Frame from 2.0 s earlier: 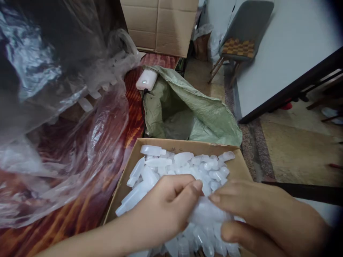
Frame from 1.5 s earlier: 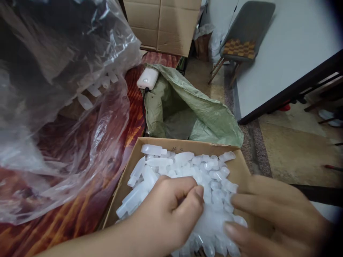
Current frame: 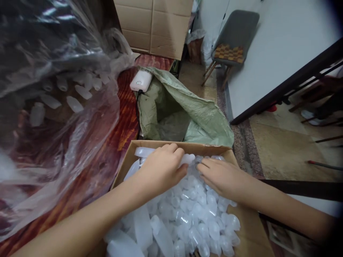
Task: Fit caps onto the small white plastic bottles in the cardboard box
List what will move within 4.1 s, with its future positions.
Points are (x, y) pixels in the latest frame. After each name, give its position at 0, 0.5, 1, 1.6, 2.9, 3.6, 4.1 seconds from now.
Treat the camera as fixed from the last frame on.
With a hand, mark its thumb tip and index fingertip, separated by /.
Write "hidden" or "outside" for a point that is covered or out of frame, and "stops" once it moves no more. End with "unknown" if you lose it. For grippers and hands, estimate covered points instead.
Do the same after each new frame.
small white plastic bottle: (185, 159) (184, 155) (182, 146) (192, 158) (190, 170) (189, 166) (186, 97)
handful of clear plastic caps: hidden (195, 174) (222, 175) (215, 170) (239, 199) (221, 156) (213, 136)
left hand: (183, 165)/(180, 160) (186, 159)/(181, 159) (184, 148)/(183, 148) (187, 152)/(186, 166) (181, 153)/(168, 169) (178, 145)/(168, 173) (159, 128)/(165, 109)
right hand: (205, 174)/(204, 177) (191, 199)/(188, 190) (213, 155)/(205, 166) (207, 158)/(204, 154) (219, 212)/(204, 168) (191, 166)/(198, 178) (201, 102)/(199, 125)

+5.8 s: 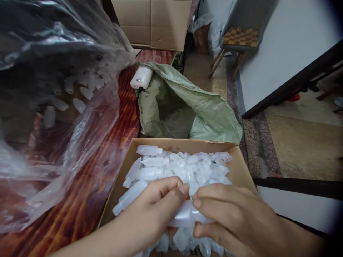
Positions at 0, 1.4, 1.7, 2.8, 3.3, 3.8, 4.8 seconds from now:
small white plastic bottle: (183, 213) (192, 221) (179, 208) hidden hidden hidden hidden
small white plastic bottle: (150, 173) (150, 173) (150, 173) (170, 171) (165, 200) (173, 245) hidden
small white plastic bottle: (154, 162) (154, 162) (154, 162) (154, 162) (154, 162) (154, 162) (163, 176)
left hand: (189, 185)/(179, 211) (172, 214)/(181, 220) (185, 225)/(178, 192) (165, 171)/(167, 180) (169, 175)/(151, 207) (174, 203)/(142, 236) (160, 184)/(158, 183)
right hand: (198, 228)/(194, 210) (188, 197)/(197, 233) (189, 209)/(203, 223) (182, 176)/(177, 169) (182, 231)/(177, 199) outside/(192, 249) (186, 180)/(181, 177)

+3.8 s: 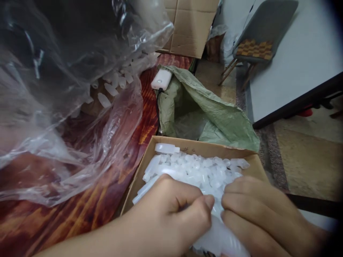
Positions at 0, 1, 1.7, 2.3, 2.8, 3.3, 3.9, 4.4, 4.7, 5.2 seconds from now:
small white plastic bottle: (170, 172) (182, 174) (195, 202) (204, 214) (191, 122) hidden hidden hidden hidden hidden
small white plastic bottle: (166, 148) (166, 148) (166, 148) (166, 148) (173, 153) (180, 158) (190, 169) (191, 187) (188, 187) (189, 196)
left hand: (209, 197)/(180, 224) (181, 182)/(177, 181) (200, 181)/(178, 205) (202, 191)/(179, 214) (173, 154)/(177, 150) (175, 163)/(175, 162) (188, 178)/(189, 170) (195, 166)/(181, 190) (189, 162)/(172, 187) (189, 168)/(173, 197)
right hand: (226, 251)/(225, 244) (204, 181)/(198, 177) (226, 227)/(205, 218) (225, 245)/(207, 196) (209, 166)/(214, 138) (210, 185)/(203, 186) (209, 177)/(199, 169) (218, 195)/(197, 183) (215, 211)/(199, 183) (201, 220)/(193, 200)

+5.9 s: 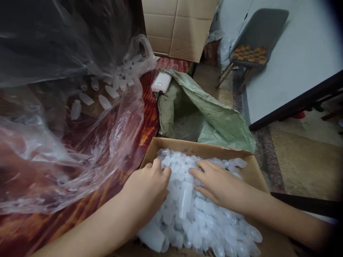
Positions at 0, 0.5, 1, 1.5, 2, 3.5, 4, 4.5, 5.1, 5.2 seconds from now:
small white plastic bottle: hidden (175, 158) (180, 162) (184, 165) (193, 192) hidden hidden hidden hidden hidden
small white plastic bottle: hidden (152, 226) (152, 226) (152, 226) hidden (178, 175) (196, 178) (194, 190) (189, 184) (189, 182)
handful of clear plastic caps: hidden (218, 181) (218, 176) hidden hidden (210, 175) hidden hidden hidden hidden
left hand: (160, 184)/(162, 180) (173, 170)/(178, 164) (180, 149)/(175, 151) (180, 152)/(170, 157) (194, 174)/(174, 198) (179, 177)/(175, 176) (186, 166)/(184, 176) (187, 166)/(181, 193) (181, 162)/(176, 184) (181, 161)/(175, 183)
right hand: (200, 185)/(194, 178) (209, 169)/(202, 172) (210, 180)/(201, 169) (218, 186)/(195, 164) (213, 200)/(198, 190) (210, 180)/(202, 169) (207, 189)/(204, 176) (205, 202)/(202, 193) (209, 225)/(198, 179) (207, 216)/(197, 173)

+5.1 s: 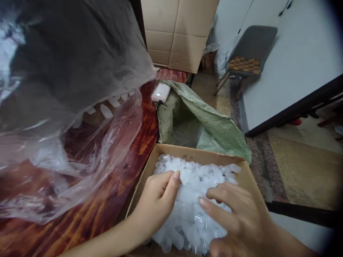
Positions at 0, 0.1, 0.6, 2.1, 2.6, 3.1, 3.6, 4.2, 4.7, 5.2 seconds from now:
small white plastic bottle: (188, 196) (188, 193) (185, 181) hidden hidden hidden hidden hidden hidden hidden
small white plastic bottle: hidden hidden hidden (162, 222) (173, 210) (209, 202) (205, 205) (206, 217) (205, 207) hidden
handful of clear plastic caps: hidden hidden hidden (215, 192) (228, 199) hidden hidden hidden hidden hidden
left hand: (179, 172)/(174, 195) (180, 171)/(173, 195) (174, 188)/(178, 175) (165, 237)/(161, 222) (181, 219)/(174, 210) (213, 211)/(215, 207) (210, 220)/(203, 214) (209, 238)/(202, 230) (208, 223)/(196, 213) (201, 192)/(197, 183)
right hand: (208, 239)/(196, 191) (205, 230)/(195, 184) (197, 180)/(208, 194) (211, 182)/(202, 181) (223, 199)/(212, 193) (237, 213)/(224, 207) outside/(220, 209) outside/(212, 216) (214, 215)/(218, 217) unknown

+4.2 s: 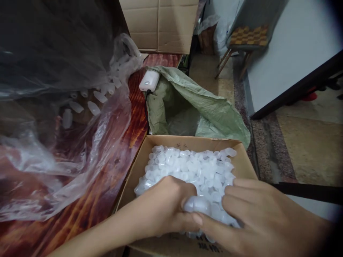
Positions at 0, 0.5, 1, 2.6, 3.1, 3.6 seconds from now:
small white plastic bottle: (193, 205) (193, 195) hidden hidden hidden hidden
small white plastic bottle: hidden hidden (184, 174) (191, 183) (190, 187) (192, 117)
left hand: (196, 224)/(189, 217) (197, 210)/(185, 201) (188, 181)/(186, 172) (178, 171)/(177, 178) (176, 173)/(175, 179) (129, 130)/(129, 121)
right hand: (220, 251)/(197, 204) (198, 203)/(204, 204) unknown

